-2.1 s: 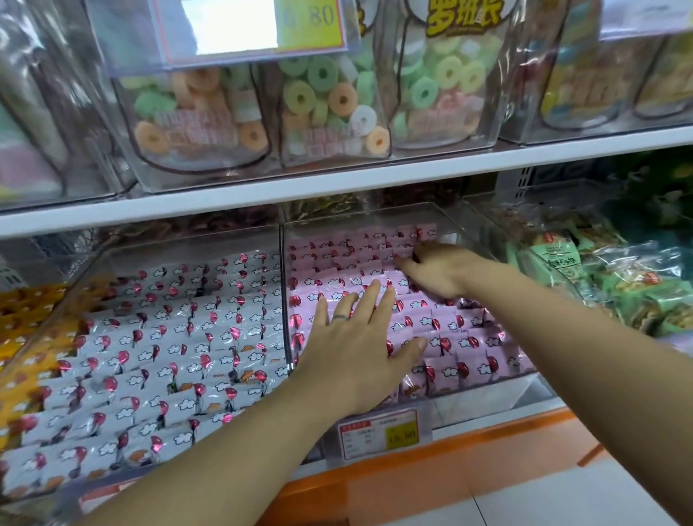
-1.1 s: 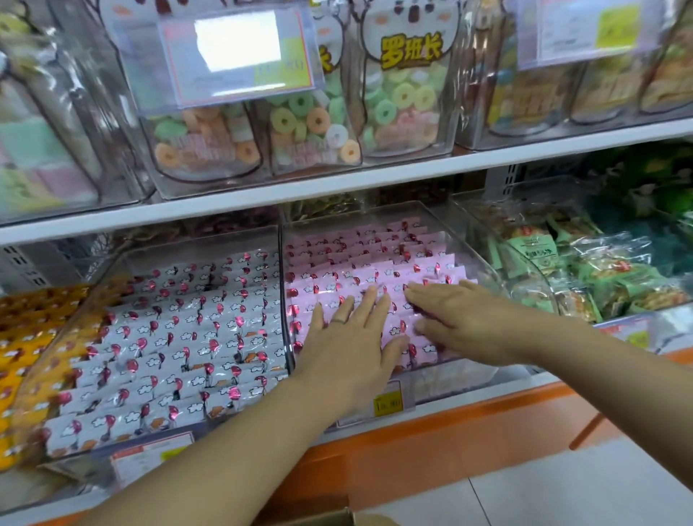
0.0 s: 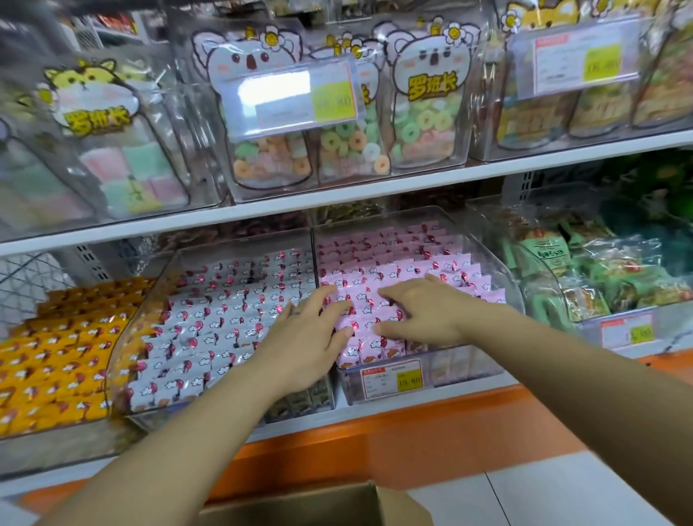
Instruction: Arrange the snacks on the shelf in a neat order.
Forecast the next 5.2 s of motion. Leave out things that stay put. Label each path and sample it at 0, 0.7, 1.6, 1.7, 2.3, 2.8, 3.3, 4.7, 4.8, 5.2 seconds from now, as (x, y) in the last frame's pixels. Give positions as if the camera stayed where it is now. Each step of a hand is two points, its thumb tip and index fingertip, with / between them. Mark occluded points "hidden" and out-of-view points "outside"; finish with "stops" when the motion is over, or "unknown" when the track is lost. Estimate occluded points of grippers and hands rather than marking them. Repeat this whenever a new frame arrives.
left hand: (352, 323)/(353, 296) (363, 337)/(364, 302) (199, 328)/(203, 308) (166, 335)/(167, 317) (156, 335)/(167, 319) (157, 342)/(168, 326) (221, 373)/(230, 345) (274, 344)/(278, 335) (285, 335)/(289, 320) (302, 342)/(299, 328)
right hand: (371, 322)/(372, 283) (383, 341)/(379, 323) (261, 316)/(257, 291) (241, 318)/(248, 299) (218, 305)/(244, 270) (200, 327)/(226, 289) (222, 419)/(222, 356) (302, 342)/(301, 333) (318, 333)/(310, 308) (317, 333)/(311, 302)

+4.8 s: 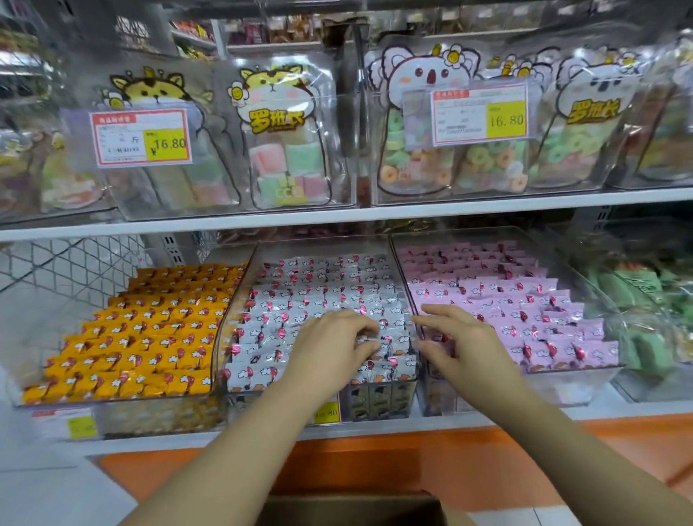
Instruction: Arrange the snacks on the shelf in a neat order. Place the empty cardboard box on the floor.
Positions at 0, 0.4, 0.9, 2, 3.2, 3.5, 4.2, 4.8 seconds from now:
empty brown cardboard box: (349, 512) (349, 512) (349, 512) (349, 512) outside outside outside outside
left hand: (381, 337)/(381, 323) (391, 346)/(383, 332) (378, 328)/(384, 337) (486, 392)/(488, 348) outside outside outside/(153, 516) unknown
right hand: (416, 339)/(406, 314) (415, 339)/(407, 308) (415, 340)/(405, 309) (563, 400)/(514, 338) outside outside outside/(299, 513) outside

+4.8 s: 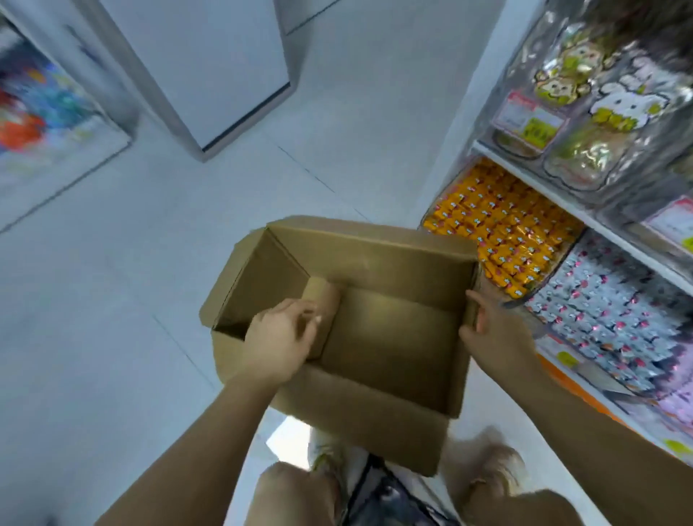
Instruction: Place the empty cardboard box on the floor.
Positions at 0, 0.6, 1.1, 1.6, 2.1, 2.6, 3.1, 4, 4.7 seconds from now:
empty brown cardboard box: (352, 331) (134, 252) outside outside outside outside outside (0, 516) outside
left hand: (316, 316)/(318, 306) (49, 346)/outside outside outside outside outside outside (22, 503)/(24, 502) (15, 507)/(20, 519)
right hand: (467, 328)/(465, 289) (288, 197)/(269, 124) outside outside outside outside outside outside outside

